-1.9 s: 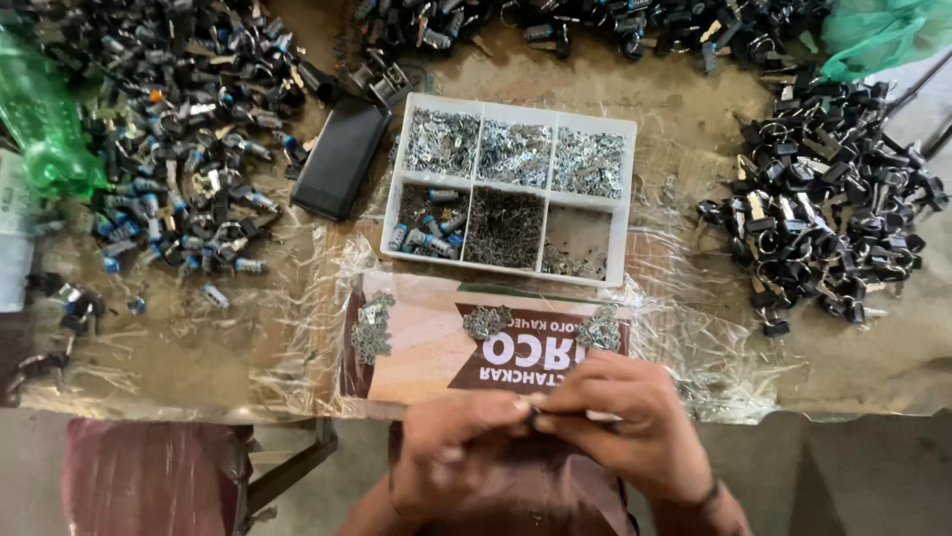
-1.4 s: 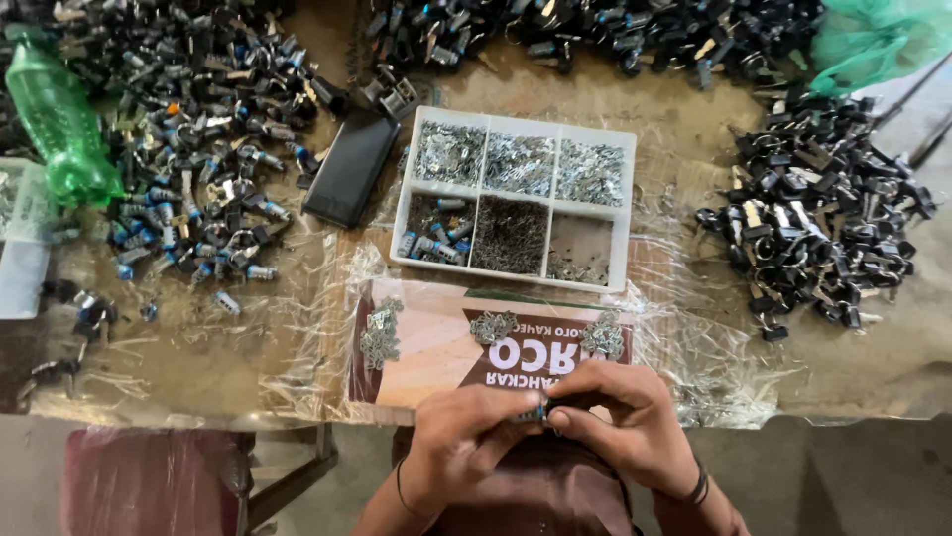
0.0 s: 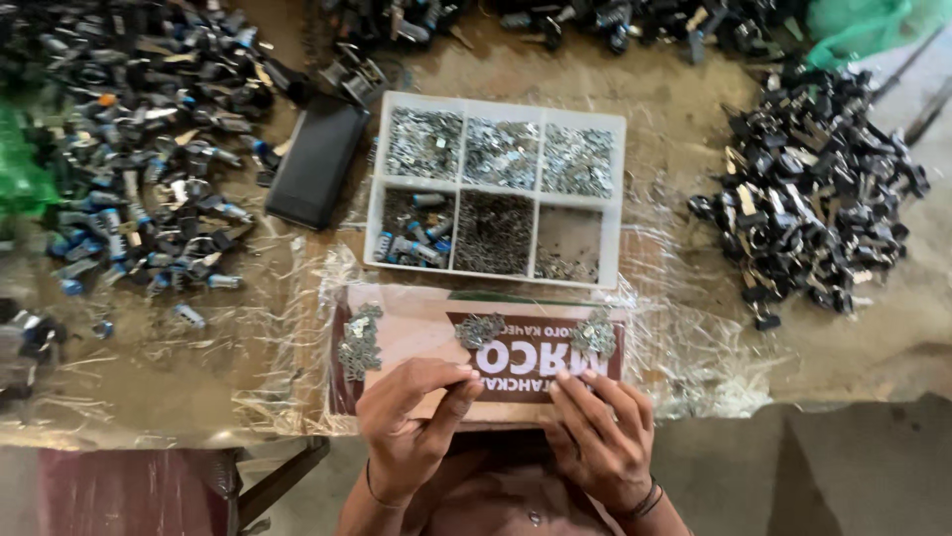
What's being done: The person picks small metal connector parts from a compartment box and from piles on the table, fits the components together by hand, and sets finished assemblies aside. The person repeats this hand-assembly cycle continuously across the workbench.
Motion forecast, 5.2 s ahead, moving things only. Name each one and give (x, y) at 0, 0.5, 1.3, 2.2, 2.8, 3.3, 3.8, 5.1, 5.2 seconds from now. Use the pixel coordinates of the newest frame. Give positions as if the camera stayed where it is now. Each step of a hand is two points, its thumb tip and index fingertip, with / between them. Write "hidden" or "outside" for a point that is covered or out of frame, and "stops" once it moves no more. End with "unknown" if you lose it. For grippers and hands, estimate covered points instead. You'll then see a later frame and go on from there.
metal lock cylinder with blue cap: hidden hidden (565, 253) (519, 149) (503, 108) (504, 111) (516, 110) (526, 116) (526, 116)
left hand: (477, 379)/(464, 369) (408, 225)/(415, 200) (556, 271)/(543, 215) (529, 179)/(521, 106) (508, 142)/(491, 77) (515, 141)/(497, 77) (512, 139)/(510, 71) (542, 147)/(517, 81) (542, 146)/(518, 78)
right hand: (555, 407)/(561, 383) (527, 377)/(539, 355) (580, 259)/(553, 240) (551, 165)/(543, 130) (535, 118)/(537, 108) (528, 125)/(529, 119) (532, 133)/(535, 118) (554, 135)/(549, 139) (550, 137)/(549, 140)

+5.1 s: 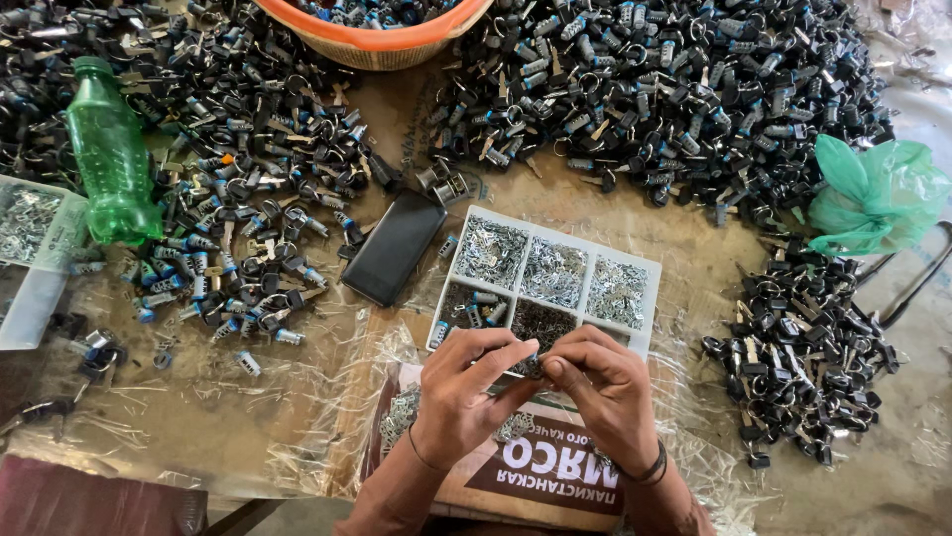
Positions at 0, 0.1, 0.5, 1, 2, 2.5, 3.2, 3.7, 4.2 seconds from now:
left hand: (540, 381)/(531, 343) (540, 379)/(532, 342) (540, 379)/(534, 340) (535, 376)/(527, 334) (543, 387)/(529, 345) (538, 388)/(535, 347) (544, 401)/(542, 351) (519, 374)/(514, 324) (525, 380)/(518, 333)
right hand: (550, 363)/(546, 361) (547, 363)/(545, 362) (550, 347)/(558, 331) (556, 355)/(555, 353) (559, 358)/(564, 344) (555, 384)/(553, 370) (555, 377)/(549, 349) (533, 339)/(537, 325) (541, 365)/(540, 359)

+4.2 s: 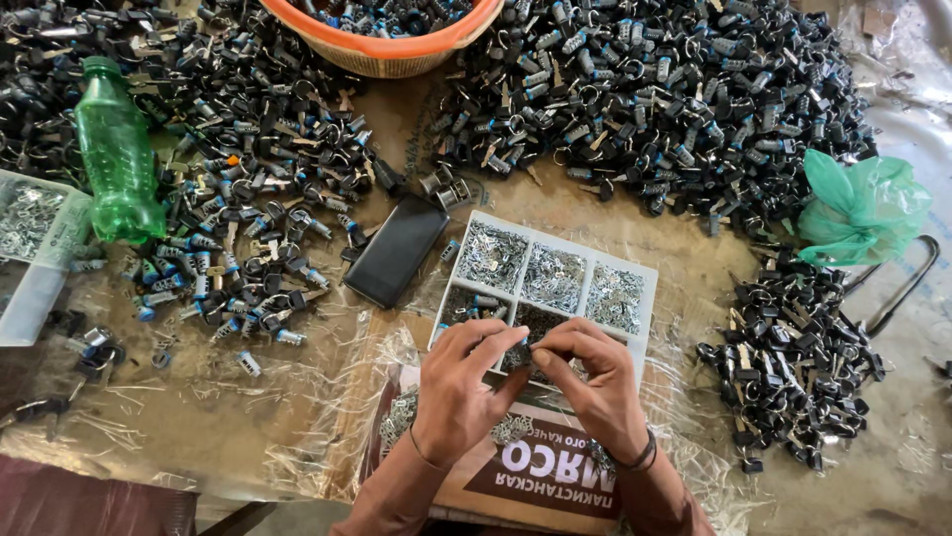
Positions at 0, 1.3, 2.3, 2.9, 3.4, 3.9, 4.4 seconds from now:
right hand: (539, 356)/(538, 352) (563, 351)/(559, 350) (552, 334)/(560, 328) (544, 351)/(544, 344) (538, 338)/(541, 323) (553, 347)/(558, 339) (547, 358)/(553, 350)

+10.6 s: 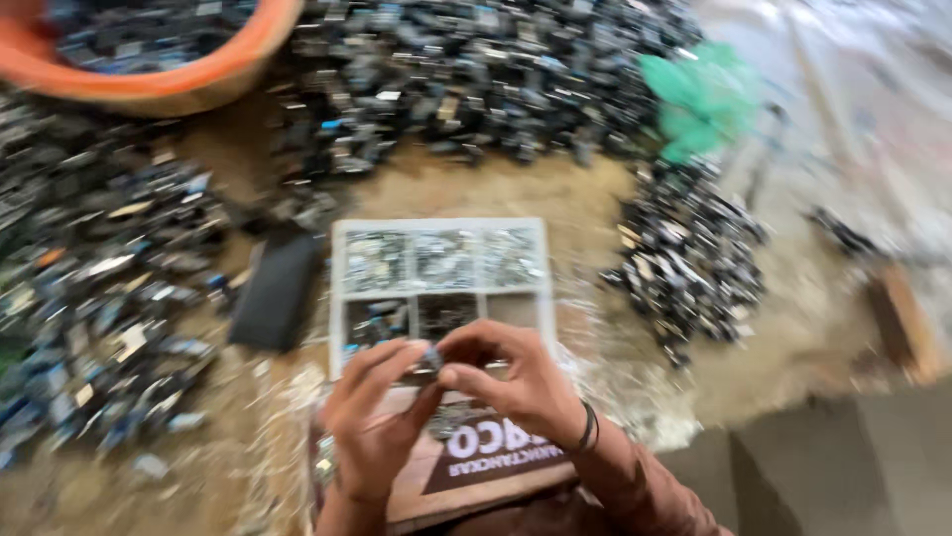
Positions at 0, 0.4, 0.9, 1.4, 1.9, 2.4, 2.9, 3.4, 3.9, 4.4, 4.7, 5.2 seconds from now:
metal lock cylinder with blue cap: (434, 359) (429, 325) (480, 391) (620, 430) (720, 418) (529, 449) (434, 507) (483, 467) (634, 467) (680, 463) (694, 456) (689, 443)
black-headed keys on a ring: hidden hidden hidden (719, 312) (756, 278) stops
left hand: (440, 377)/(417, 345) (446, 340)/(411, 307) (499, 405)/(462, 372) (627, 449)/(612, 409) (720, 433)/(716, 390) (542, 467)/(508, 436) (457, 507)/(400, 496) (502, 477)/(461, 450) (641, 491)/(626, 437) (669, 485)/(680, 427) (684, 477)/(707, 423) (701, 472)/(692, 416)
right hand: (451, 373)/(445, 348) (684, 327)/(698, 305) (716, 320)/(722, 303) (686, 312)/(707, 306) (740, 331)/(773, 334) (585, 476)/(586, 429) (517, 471)/(519, 387) (513, 472)/(497, 394) (662, 447)/(672, 438) (695, 443)/(700, 429) (682, 455)/(681, 439) (680, 399)/(695, 375)

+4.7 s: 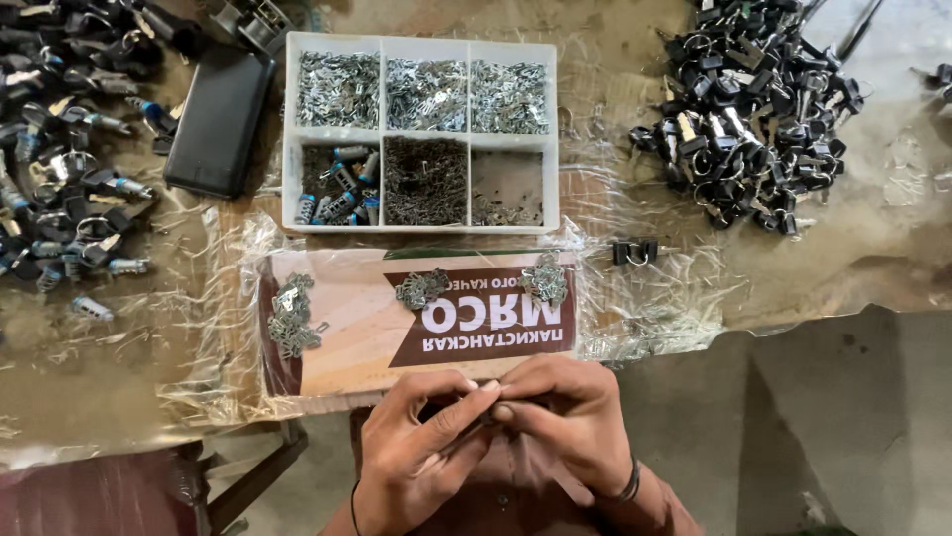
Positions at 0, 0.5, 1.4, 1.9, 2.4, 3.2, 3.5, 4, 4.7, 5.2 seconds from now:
metal lock cylinder with blue cap: (489, 412) (494, 401) (488, 385) (394, 361) (395, 365) (429, 375) (427, 374) (448, 375) (450, 375) (448, 368)
left hand: (490, 428)/(494, 386) (504, 425)/(496, 378) (496, 405)/(487, 362) (412, 374)/(381, 339) (412, 379)/(380, 342) (443, 388)/(417, 351) (440, 389)/(411, 351) (459, 392)/(437, 352) (458, 386)/(442, 354) (454, 382)/(438, 350)
right hand: (505, 409)/(504, 395) (529, 359)/(544, 339) (511, 378)/(512, 370) (486, 324)/(490, 315) (490, 362)/(494, 315) (507, 347)/(509, 330) (462, 340)/(477, 280) (521, 375)/(521, 368) (477, 375)/(484, 361) (483, 364)/(481, 357)

